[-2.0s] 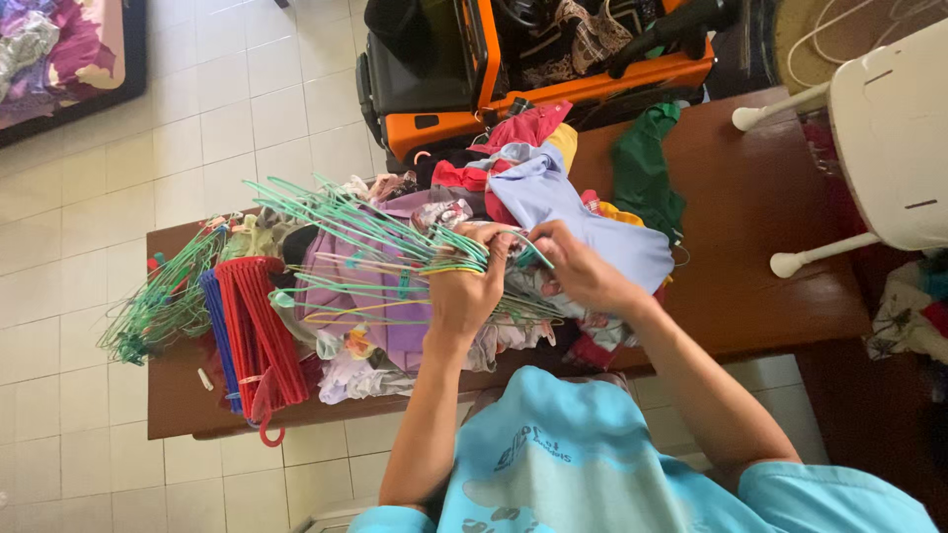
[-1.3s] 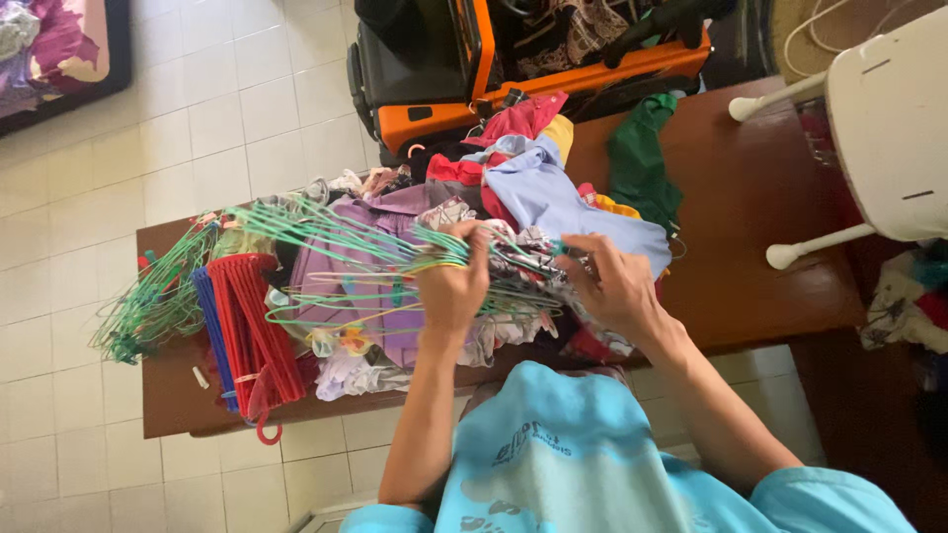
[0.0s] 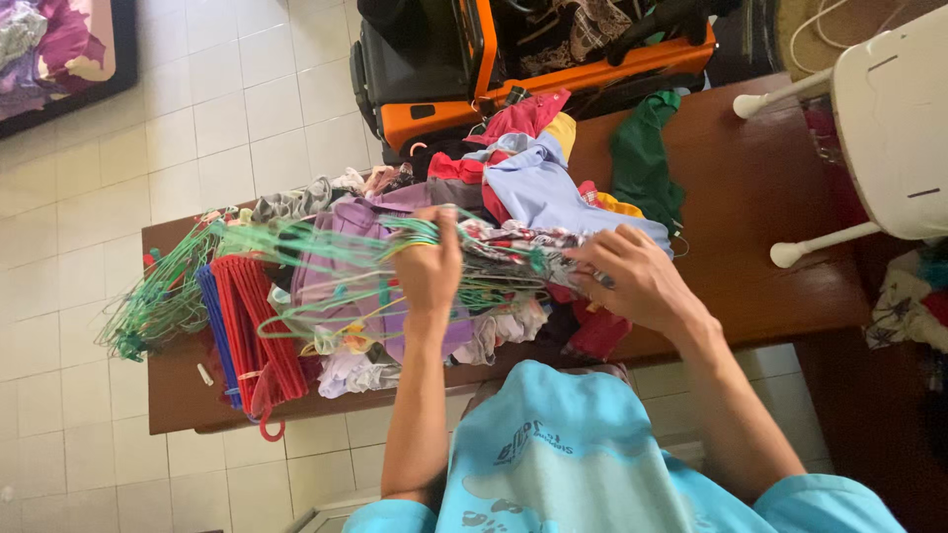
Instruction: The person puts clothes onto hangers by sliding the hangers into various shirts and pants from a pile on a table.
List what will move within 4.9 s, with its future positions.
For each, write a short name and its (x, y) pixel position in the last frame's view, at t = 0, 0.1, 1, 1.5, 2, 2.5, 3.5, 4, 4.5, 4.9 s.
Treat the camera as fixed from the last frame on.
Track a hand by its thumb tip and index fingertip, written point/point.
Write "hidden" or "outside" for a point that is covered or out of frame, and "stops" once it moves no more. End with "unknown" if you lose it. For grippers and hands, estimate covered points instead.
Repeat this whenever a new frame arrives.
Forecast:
bundle of green wire hangers: (370, 269) (363, 269) (369, 266) (379, 299) (344, 330) (303, 370) (333, 325) (386, 332) (391, 334) (387, 318)
floral patterned garment: (530, 252) (530, 254) (545, 238) (576, 222) (561, 253) (477, 204) (746, 127) (706, 172) stops
green shirt with white logo: (646, 160) (646, 160) (646, 160) (646, 160) (646, 160) (646, 160) (646, 160) (646, 160) (646, 160) (636, 97)
green wire hanger: (474, 230) (467, 236) (444, 226) (457, 144) (282, 160) (238, 211) hidden hidden hidden hidden
green wire hanger: (678, 247) (678, 247) (678, 247) (678, 247) (678, 247) (678, 247) (678, 247) (667, 228) (657, 211) (701, 131)
left hand: (450, 209)/(450, 216) (434, 210)/(433, 216) (417, 219)/(428, 219) (347, 226)/(367, 234) (219, 316)/(247, 308) (191, 357)/(218, 350) (424, 289)/(404, 276) (445, 313)/(435, 307) (446, 316)/(441, 308) (461, 293)/(455, 279)
right hand: (576, 284)/(571, 257) (584, 287)/(575, 270) (623, 220)/(626, 204) (714, 190)/(709, 190) (665, 234)/(665, 235) (522, 198)/(540, 164) (709, 176)/(721, 155) (659, 237)/(665, 237) (656, 224)/(657, 223) (712, 142)/(711, 151)

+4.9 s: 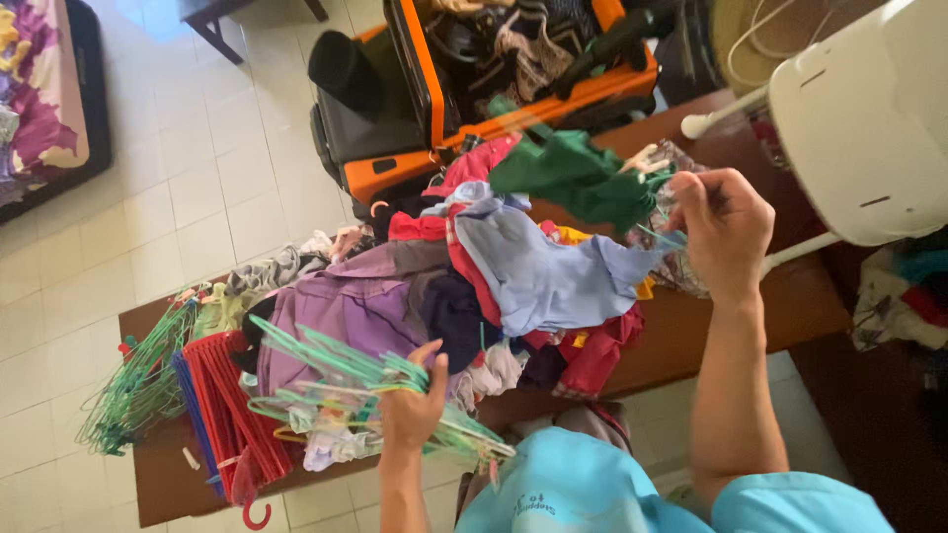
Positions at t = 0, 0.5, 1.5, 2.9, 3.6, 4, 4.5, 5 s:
bundle of green wire hangers: (370, 392) (395, 368) (374, 373) (391, 353) (316, 456) (372, 395) (402, 382) (336, 401)
green shirt with white logo: (578, 175) (480, 316) (468, 298) (545, 279) (642, 246) (648, 238) stops
light blue garment: (551, 269) (551, 269) (551, 269) (551, 269) (551, 269) (551, 269) (551, 269) (508, 241)
green wire hanger: (655, 185) (475, 333) (390, 286) (365, 245) (402, 328) (470, 256) hidden hidden
left hand: (445, 356)/(437, 341) (479, 317)/(484, 313) (445, 325)/(452, 321) (265, 335)/(294, 327) (318, 377)/(330, 375) (455, 388)/(444, 353) (430, 387)/(437, 386) (445, 353)/(431, 334)
right hand: (673, 183)/(673, 190) (513, 326)/(501, 317) (522, 368)/(529, 330) (643, 262)/(642, 251) (535, 294)/(529, 277) (446, 275)/(424, 254) (463, 296)/(446, 283) (562, 239)/(558, 240)

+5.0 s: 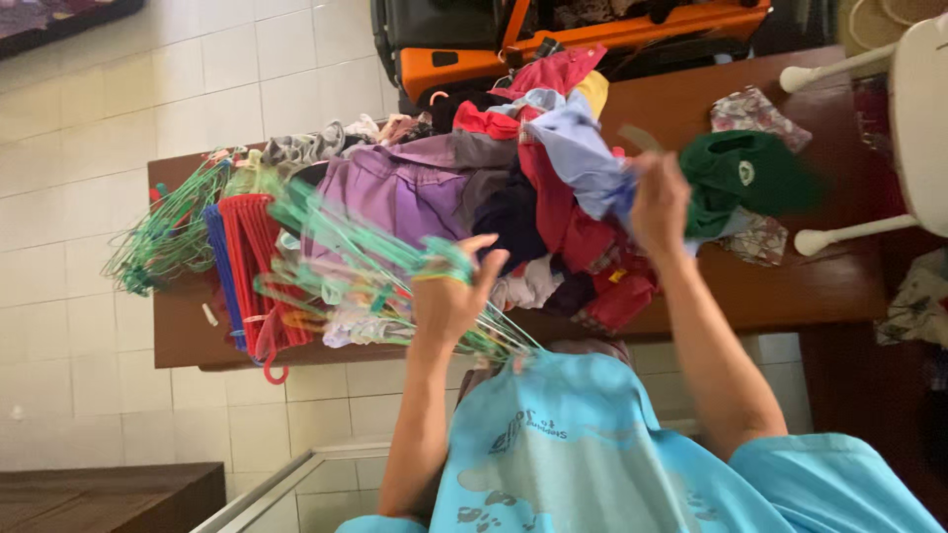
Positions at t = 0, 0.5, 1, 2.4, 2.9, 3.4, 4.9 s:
bundle of green wire hangers: (385, 281) (472, 250) (460, 236) (497, 265) (476, 251) (461, 266) (400, 314)
light blue garment: (585, 160) (612, 222) (606, 208) (519, 204) stops
green wire hanger: hidden (629, 126) (656, 123) (647, 132) (586, 186) hidden hidden
blue clothes peg: (625, 192) (586, 209) (572, 228) (530, 225) (549, 244) hidden hidden
left hand: (505, 257)/(492, 237) (609, 221)/(579, 200) (597, 232)/(574, 178) (498, 214)/(515, 180) (535, 253)/(526, 203) (503, 250)/(484, 206) (431, 232)/(405, 245)
right hand: (638, 173)/(632, 174) (646, 149)/(633, 152) (665, 152)/(649, 159) (828, 153)/(786, 161) (733, 151)/(705, 161) (583, 184)/(572, 165) (446, 99)/(454, 73)

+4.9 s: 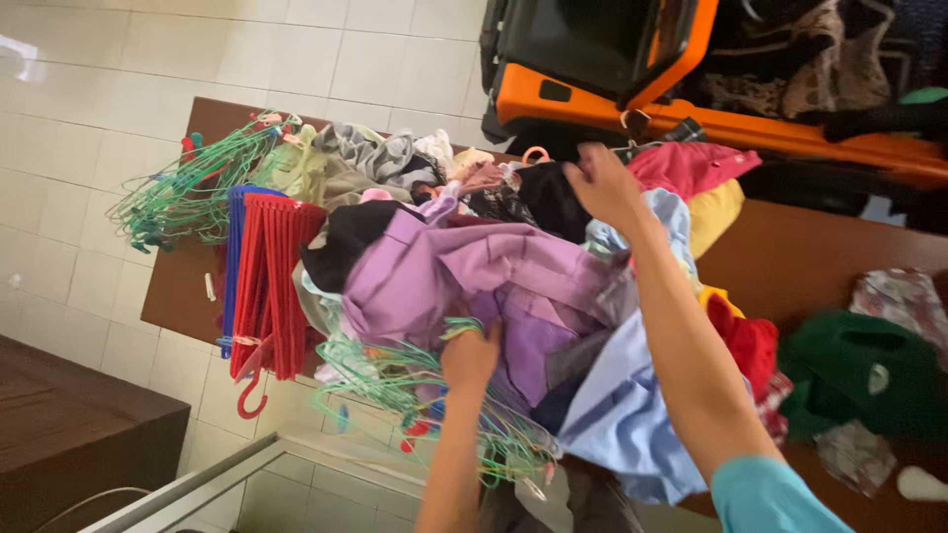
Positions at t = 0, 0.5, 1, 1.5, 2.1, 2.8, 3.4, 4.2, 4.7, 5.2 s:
bundle of green wire hangers: (430, 403) (427, 391) (424, 376) (421, 376) (418, 429) (464, 498) (466, 483) outside outside outside
dark green shorts: hidden (589, 158) (589, 158) (724, 211) (930, 399) (787, 403) (750, 388) (755, 406) (713, 446) (709, 460)
pink plastic hanger: hidden (640, 91) (640, 91) (888, 259) outside (662, 304) (610, 389) (661, 398) (705, 403) (707, 446)
purple garment: (474, 289) (468, 278) (483, 284) (491, 290) (498, 393) stops
black garment with badge: (551, 195) (566, 215) (598, 246) (688, 274) stops
left hand: (497, 320)/(461, 317) (500, 314)/(483, 333) (496, 318)/(479, 335) (497, 316)/(478, 328) (482, 374)/(474, 339) (653, 467)/(634, 441) (620, 435)/(607, 418) (657, 532)/(652, 499) (650, 531)/(631, 498) (650, 529)/(628, 493)
right hand: (573, 177)/(593, 148) (567, 188)/(567, 187) (628, 225)/(623, 214) (900, 263)/(893, 256) outside outside outside outside outside outside

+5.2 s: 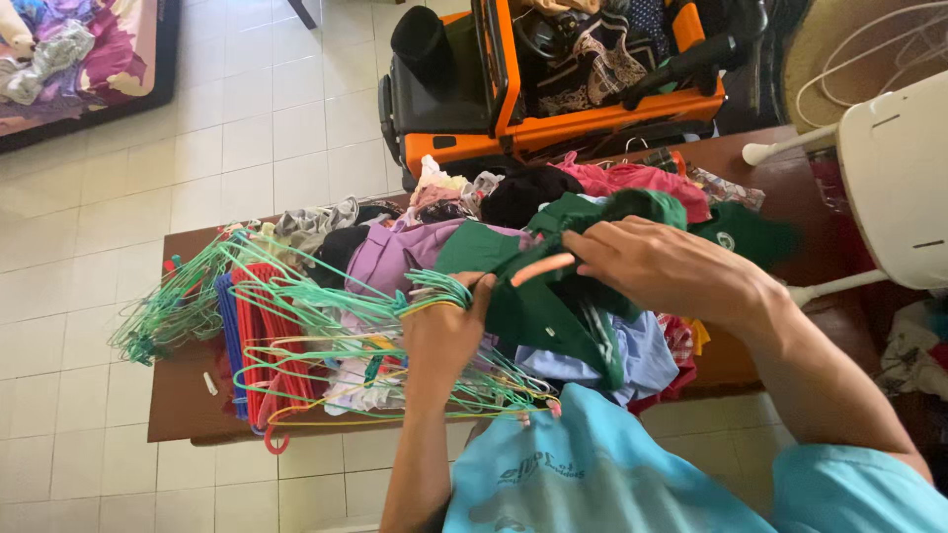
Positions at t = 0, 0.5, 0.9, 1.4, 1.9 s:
bundle of green wire hangers: (378, 338) (373, 335) (355, 355) (367, 339) (363, 345)
dark green shorts: (555, 281) (535, 266) (526, 265) (515, 272) (518, 270)
pink plastic hanger: (545, 268) (542, 290) (597, 244) (619, 244) (705, 129)
left hand: (490, 277)/(482, 276) (481, 280)/(473, 277) (421, 280)/(418, 283) (446, 313)/(434, 297) (461, 327)/(451, 321)
right hand: (589, 284)/(572, 239) (568, 277)/(561, 264) (606, 250)/(596, 239) (596, 268)/(589, 263) (690, 189)/(684, 185)

